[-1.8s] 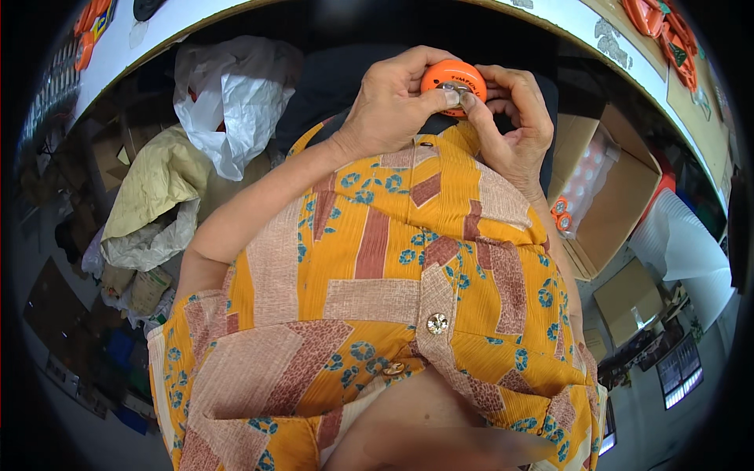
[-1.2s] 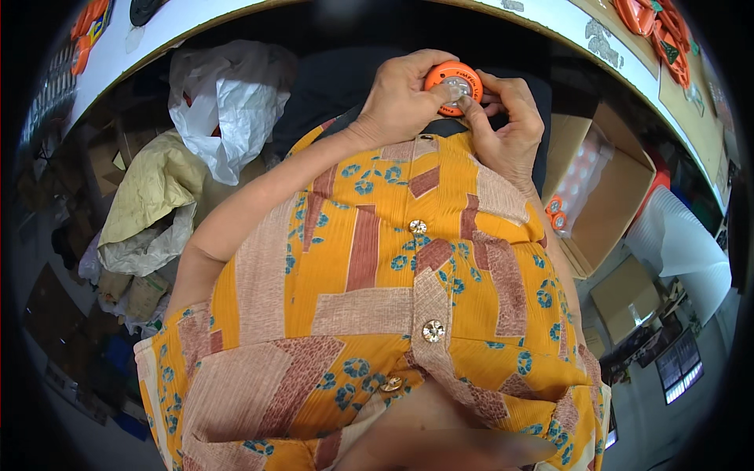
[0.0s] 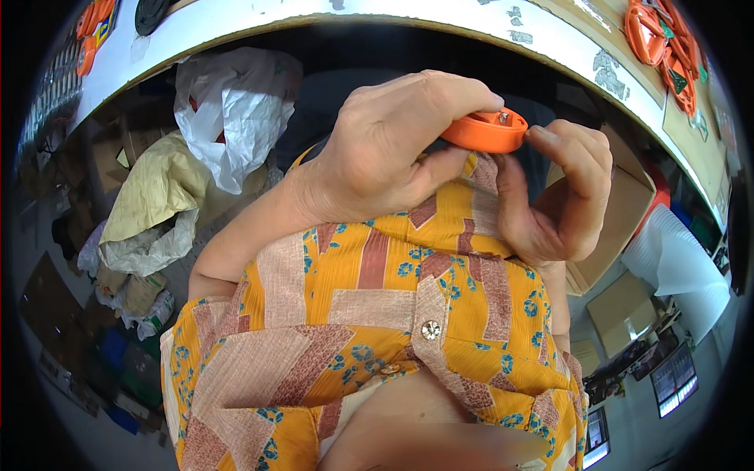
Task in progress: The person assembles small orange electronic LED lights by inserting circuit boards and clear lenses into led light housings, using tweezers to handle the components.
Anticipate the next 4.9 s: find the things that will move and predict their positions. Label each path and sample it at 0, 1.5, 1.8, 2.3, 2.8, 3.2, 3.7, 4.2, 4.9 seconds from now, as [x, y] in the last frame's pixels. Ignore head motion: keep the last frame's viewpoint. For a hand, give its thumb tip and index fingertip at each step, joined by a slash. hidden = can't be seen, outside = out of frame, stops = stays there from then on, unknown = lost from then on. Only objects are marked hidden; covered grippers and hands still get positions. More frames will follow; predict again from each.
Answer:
assembled orange LED light: [483, 130] [463, 159] [463, 155] [456, 164] [454, 146] [459, 146] [449, 114] [86, 50] hidden
left hand: [450, 142]/[493, 107] [448, 175]/[467, 142] [446, 164]/[471, 138] [439, 177]/[458, 151] [459, 169]/[463, 138] [449, 152]/[469, 124] [453, 145]/[444, 100] [84, 40]/[83, 49] unknown
right hand: [508, 147]/[538, 134] [481, 181]/[511, 152] [472, 173]/[503, 152] [464, 178]/[493, 159] [471, 169]/[503, 144] [471, 163]/[490, 136] [486, 140]/[502, 104] [500, 124]/[503, 112] [492, 109]/[494, 98]

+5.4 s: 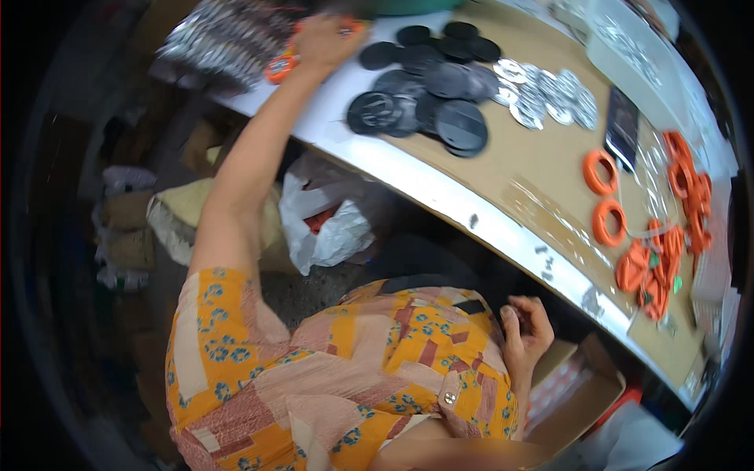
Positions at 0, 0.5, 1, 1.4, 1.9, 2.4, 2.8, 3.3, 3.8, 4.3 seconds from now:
orange ring cover: [609, 223] [609, 223] [600, 220] [599, 228] stops
orange housing with wired circuit board: [633, 266] [633, 266] [633, 266] [633, 266] [628, 257] [639, 261] [550, 273] [533, 303] [540, 283] [537, 283]
left hand: [369, 31]/[340, 20] [419, 82]/[423, 65] [535, 239]/[540, 234] [535, 247]/[542, 243] [538, 240]/[541, 235] [537, 245]/[542, 233] [552, 278]/[567, 252] [529, 308]/[547, 284] [536, 265]/[546, 262] [539, 267]/[545, 269]
right hand: [506, 310]/[511, 302] [510, 328]/[519, 327] [586, 240]/[599, 226] [587, 251]/[611, 239] [611, 262]/[642, 264] [616, 259]/[661, 264] [549, 288]/[599, 266] [580, 273]/[582, 262] [533, 315]/[544, 306] [526, 309]/[543, 294]

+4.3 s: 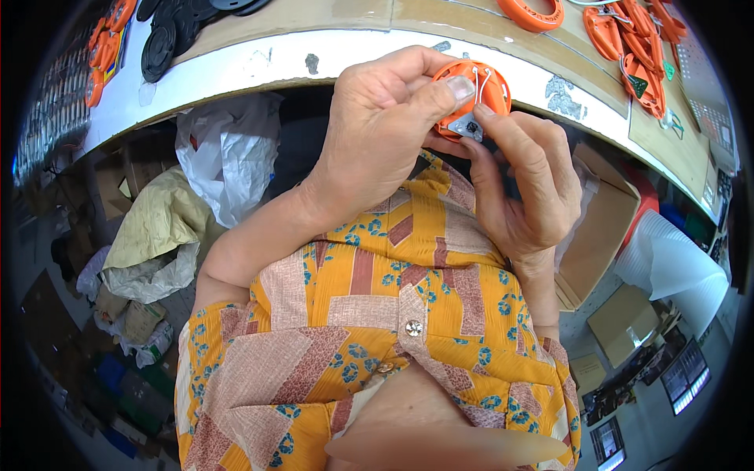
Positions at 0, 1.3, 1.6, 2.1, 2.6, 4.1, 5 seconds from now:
orange housing with wired circuit board: [470, 101] [467, 110] [468, 112] [467, 115] [464, 125] [456, 129] [453, 122]
left hand: [461, 76]/[477, 78] [456, 98]/[459, 77] [468, 97]/[479, 82] [465, 101]/[471, 71] [458, 105]/[467, 79] [453, 92]/[465, 85] [441, 111]/[457, 74]
right hand: [478, 145]/[489, 115] [475, 153]/[486, 123] [466, 151]/[472, 114] [473, 147]/[493, 133] [475, 152]/[489, 145] [464, 133]/[477, 129] [469, 130]/[479, 125]

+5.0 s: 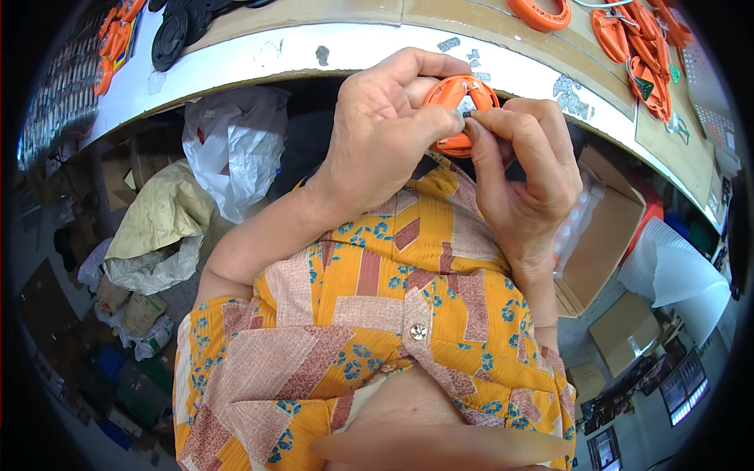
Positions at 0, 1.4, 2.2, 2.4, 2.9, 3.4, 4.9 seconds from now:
orange housing with wired circuit board: [462, 114] [469, 114] [460, 123] [457, 120] [446, 136] [447, 134] [460, 98]
left hand: [450, 106]/[466, 71] [468, 112]/[471, 78] [457, 120]/[462, 80] [458, 115]/[465, 75] [444, 137]/[456, 91] [443, 137]/[461, 93] [454, 89]/[460, 53]
right hand: [477, 126]/[487, 121] [496, 138]/[505, 131] [483, 152]/[494, 130] [493, 154]/[505, 113] [482, 190]/[484, 123] [481, 180]/[479, 121] [497, 146]/[511, 85]

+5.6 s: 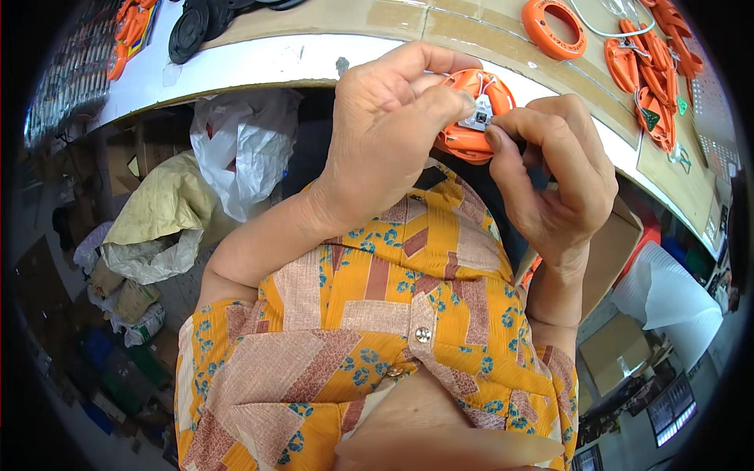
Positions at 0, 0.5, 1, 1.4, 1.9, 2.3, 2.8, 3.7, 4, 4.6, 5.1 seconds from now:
orange housing with wired circuit board: [475, 114] [465, 117] [457, 108] [443, 83] [413, 36] [416, 38] [409, 49] [405, 35] [402, 30] [412, 31] [405, 27]
silver three-hole reflector lens: hidden hidden hidden hidden hidden hidden hidden [486, 45] [481, 39] [490, 20] [424, 23]
left hand: [464, 100]/[477, 68] [455, 105]/[468, 70] [461, 120]/[460, 64] [449, 92]/[447, 45] [413, 40]/[408, 5] [412, 47]/[409, 8] [398, 60]/[396, 14] [395, 31]/[390, 3] [397, 26]/outside [407, 27]/[403, 1] [399, 22]/outside
right hand: [501, 135]/[513, 127] [496, 131]/[500, 124] [485, 129]/[491, 114] [476, 104]/[476, 84] outside outside outside [499, 77]/[503, 22] [493, 71]/[498, 20] [495, 56]/outside [438, 62]/outside

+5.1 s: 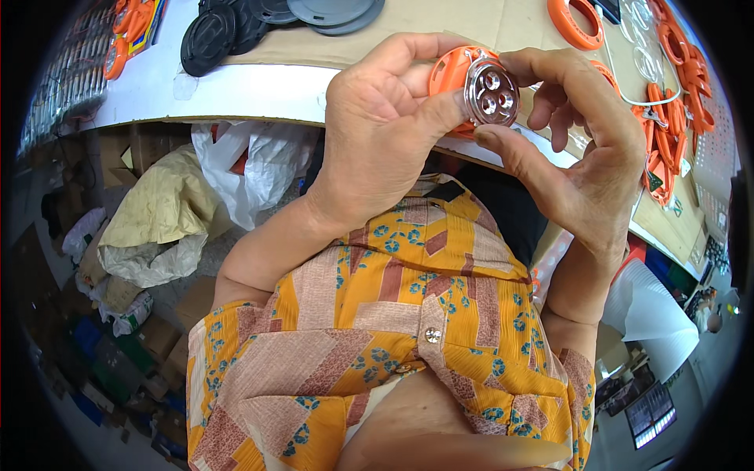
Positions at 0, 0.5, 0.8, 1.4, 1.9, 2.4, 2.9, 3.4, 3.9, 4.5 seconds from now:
silver three-hole reflector lens: [491, 93] [489, 98] [486, 99] [481, 99] [486, 103] [485, 91] [486, 91] [477, 93] stops
left hand: [471, 91]/[462, 45] [454, 84]/[468, 52] [452, 81]/[469, 54] [433, 72]/[463, 53] [437, 69]/[473, 48] [444, 61]/[475, 46] unknown
right hand: [495, 135]/[513, 70] [490, 140]/[508, 75] [478, 144]/[492, 79] [477, 133]/[496, 75] [480, 131]/[513, 78] [481, 127]/[505, 69] [488, 130]/[504, 67] [480, 132]/[495, 73] [463, 139]/[490, 70] [477, 128]/[502, 75]

